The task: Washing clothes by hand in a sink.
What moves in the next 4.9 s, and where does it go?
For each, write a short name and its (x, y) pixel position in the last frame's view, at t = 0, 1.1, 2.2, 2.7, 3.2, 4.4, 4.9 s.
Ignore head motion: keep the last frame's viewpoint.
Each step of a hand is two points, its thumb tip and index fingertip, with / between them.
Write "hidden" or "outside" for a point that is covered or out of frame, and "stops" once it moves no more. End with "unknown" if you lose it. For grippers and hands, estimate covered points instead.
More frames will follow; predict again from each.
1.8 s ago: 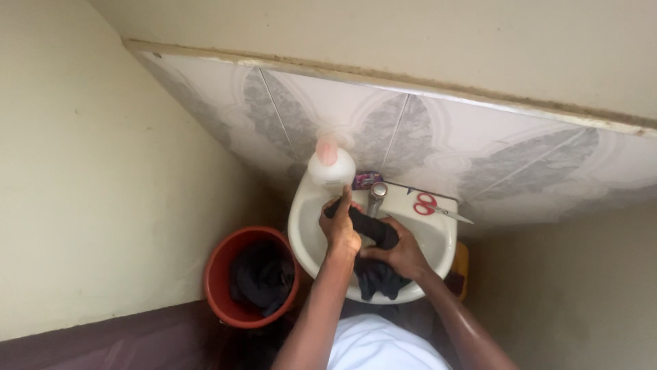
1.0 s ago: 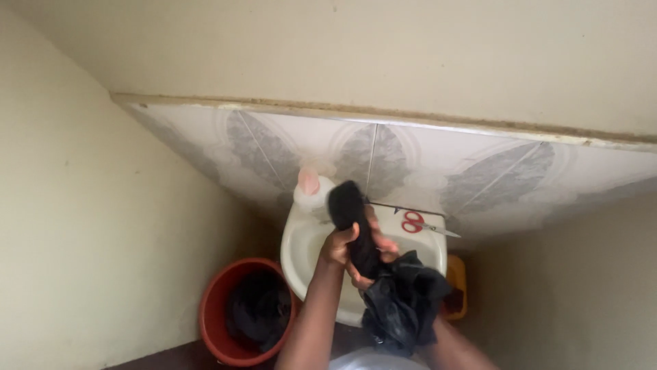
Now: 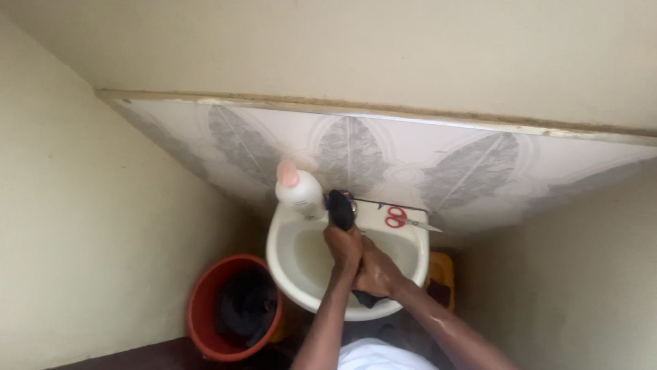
black garment: (346, 226) (345, 247) (366, 220) (365, 223) (347, 233) (357, 230) (361, 218)
left hand: (352, 224)/(345, 213) (337, 214)/(342, 194) (371, 225)/(362, 221) (372, 231)/(348, 204) (353, 242)/(373, 224) (380, 245)/(362, 233) (379, 236)/(365, 229)
right hand: (343, 279)/(350, 235) (368, 250)/(336, 261) (350, 266)/(373, 237) (362, 257)/(358, 258) (367, 241)/(334, 257) (358, 267)/(364, 254) (363, 274)/(366, 261)

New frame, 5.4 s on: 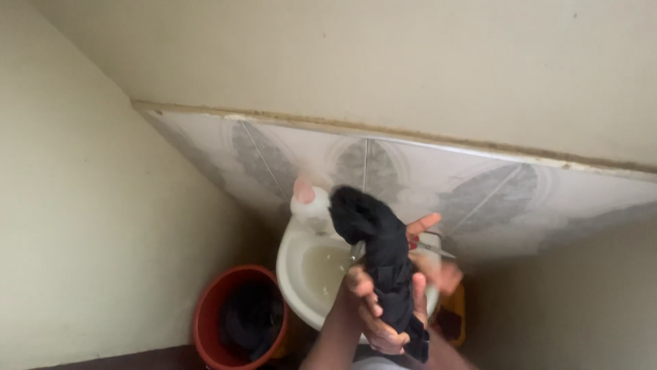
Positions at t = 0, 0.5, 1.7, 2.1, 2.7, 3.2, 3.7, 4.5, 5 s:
black garment: (384, 257) (351, 247) (328, 275) (321, 282) (316, 322) (216, 351) (218, 317) (266, 301) (245, 303)
left hand: (381, 292)/(402, 253) (399, 288)/(404, 267) (364, 273)/(361, 273) (359, 270)/(356, 274) (306, 304)/(318, 289) (232, 321)/(240, 318) (253, 314)/(236, 307) (295, 308)/(288, 285) (292, 314)/(280, 289)
right hand: (413, 279)/(359, 286) (373, 319)/(360, 308) (350, 295)/(356, 279) (349, 306)/(360, 284) (342, 358)/(347, 307) (376, 319)/(376, 305) (319, 309)/(320, 300) (314, 307)/(316, 301) (325, 304)/(326, 298)

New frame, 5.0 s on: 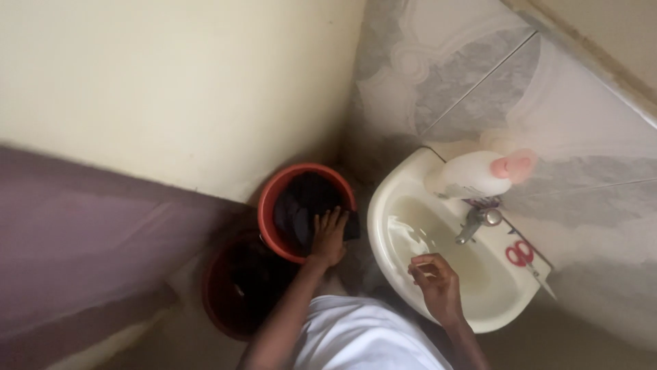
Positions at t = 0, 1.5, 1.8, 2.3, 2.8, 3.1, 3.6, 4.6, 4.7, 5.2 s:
black garment: (320, 211) (378, 294) stops
dark grey shorts: hidden (264, 283) (264, 283) (264, 283) (264, 283) (264, 283) (248, 280) (270, 313) (274, 333) outside
left hand: (343, 245)/(346, 215) outside outside (233, 369)/(232, 366) (261, 320)/(259, 315) (261, 304)/(257, 298) (253, 295)/(244, 287) (267, 325)/(256, 310) (273, 342)/(264, 326) outside
right hand: (412, 270)/(413, 264) (375, 326)/(366, 324) (381, 325)/(368, 322) (352, 347)/(356, 342) (271, 300)/(275, 293) (269, 290)/(271, 283) (271, 289)/(269, 281) (289, 313)/(291, 301) (291, 327)/(290, 317) outside

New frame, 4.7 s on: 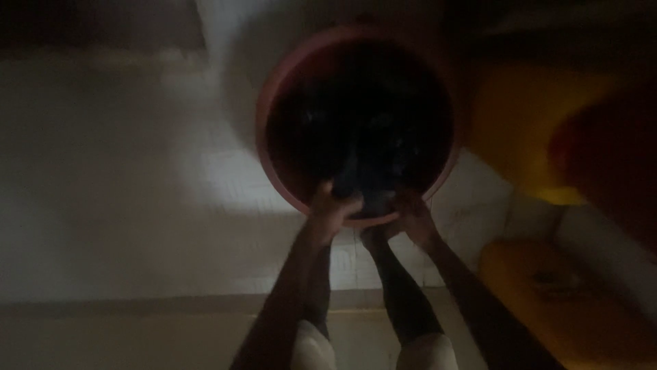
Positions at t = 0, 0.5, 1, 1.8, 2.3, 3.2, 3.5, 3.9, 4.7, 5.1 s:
dark grey shorts: (368, 175) (441, 272) hidden hidden hidden hidden hidden hidden hidden hidden
left hand: (360, 198)/(351, 177) (357, 262)/(350, 271) (190, 193)/(173, 245) unknown
right hand: (390, 206)/(390, 198) (453, 274)/(437, 262) (606, 214)/(550, 196) unknown

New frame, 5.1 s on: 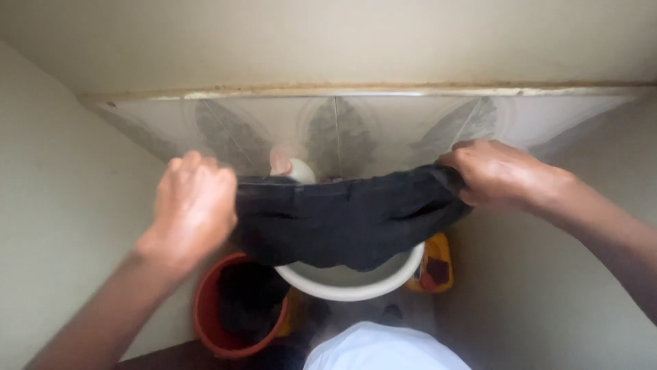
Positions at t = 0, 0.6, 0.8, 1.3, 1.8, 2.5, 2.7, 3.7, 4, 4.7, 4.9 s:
dark grey shorts: (344, 221) (348, 256) (349, 252) (348, 259) (350, 262) (357, 284) (356, 282) (343, 243) (345, 236) (343, 256) (344, 258)
left hand: (220, 208)/(220, 187) (291, 284)/(291, 267) (320, 277)/(317, 261) (332, 271)/(324, 254) (333, 263)/(330, 257) (336, 280)/(334, 279) (339, 274)/(337, 275) (268, 270)/(284, 250) (268, 256)/(284, 237) (329, 266)/(340, 244) (329, 267)/(337, 246)
right hand: (467, 187)/(442, 158) (410, 266)/(408, 243) (381, 270)/(372, 236) (360, 270)/(361, 240) (352, 269)/(360, 248) (357, 277)/(361, 270) (359, 277)/(357, 266) (419, 240)/(378, 221) (425, 233)/(387, 216) (348, 261)/(350, 235) (347, 264)/(351, 241)

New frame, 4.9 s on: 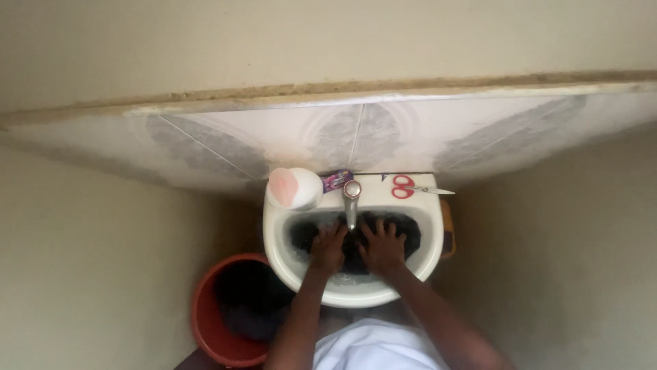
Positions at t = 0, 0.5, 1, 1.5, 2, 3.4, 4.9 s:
dark grey shorts: (354, 241) (364, 261) (352, 264) (342, 241) (376, 269) (358, 254) (367, 249)
left hand: (338, 250)/(346, 227) (350, 271)/(349, 264) (342, 268)/(346, 261) (298, 261)/(311, 252) (263, 302)/(287, 279) (347, 261)/(343, 246) (338, 257)/(343, 245)
right hand: (358, 248)/(361, 222) (380, 263)/(372, 243) (367, 251)/(362, 241) (385, 258)/(376, 231) (477, 236)/(433, 216) (365, 263)/(370, 233) (392, 236)/(381, 224)

